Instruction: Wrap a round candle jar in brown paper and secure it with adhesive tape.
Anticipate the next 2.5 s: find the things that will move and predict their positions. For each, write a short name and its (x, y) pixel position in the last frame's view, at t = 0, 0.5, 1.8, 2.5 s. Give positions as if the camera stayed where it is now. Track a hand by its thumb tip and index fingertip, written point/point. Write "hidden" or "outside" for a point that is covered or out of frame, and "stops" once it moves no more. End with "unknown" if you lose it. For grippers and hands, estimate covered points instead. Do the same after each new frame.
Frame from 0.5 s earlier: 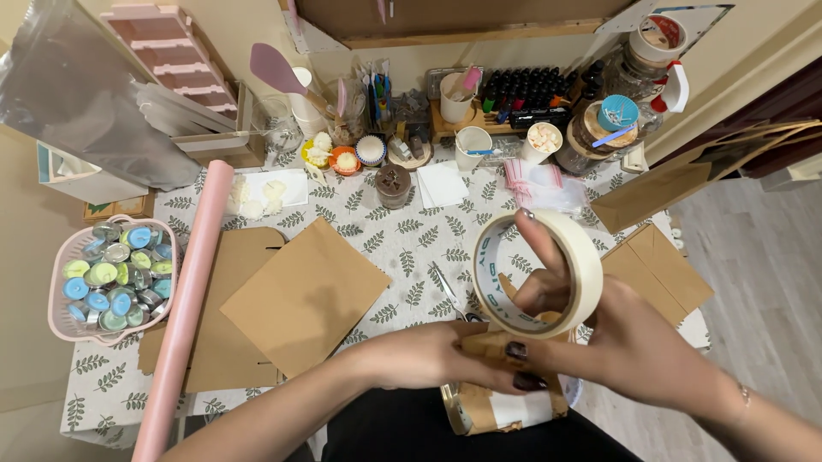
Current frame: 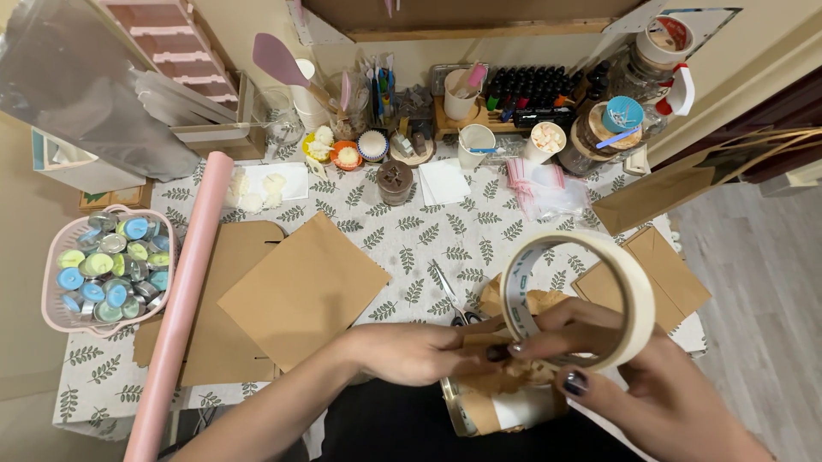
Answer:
roll of masking tape: (577, 302) (592, 360) (598, 382) (561, 380)
candle jar wrapped in brown paper: (503, 385) (497, 386) (494, 368) (456, 302)
left hand: (481, 366)/(510, 338) (494, 365)/(528, 336) (495, 387)/(531, 312) (474, 362)/(429, 238)
right hand: (570, 381)/(542, 357) (600, 439)/(574, 356) (629, 421)/(591, 367) (602, 422)/(630, 422)

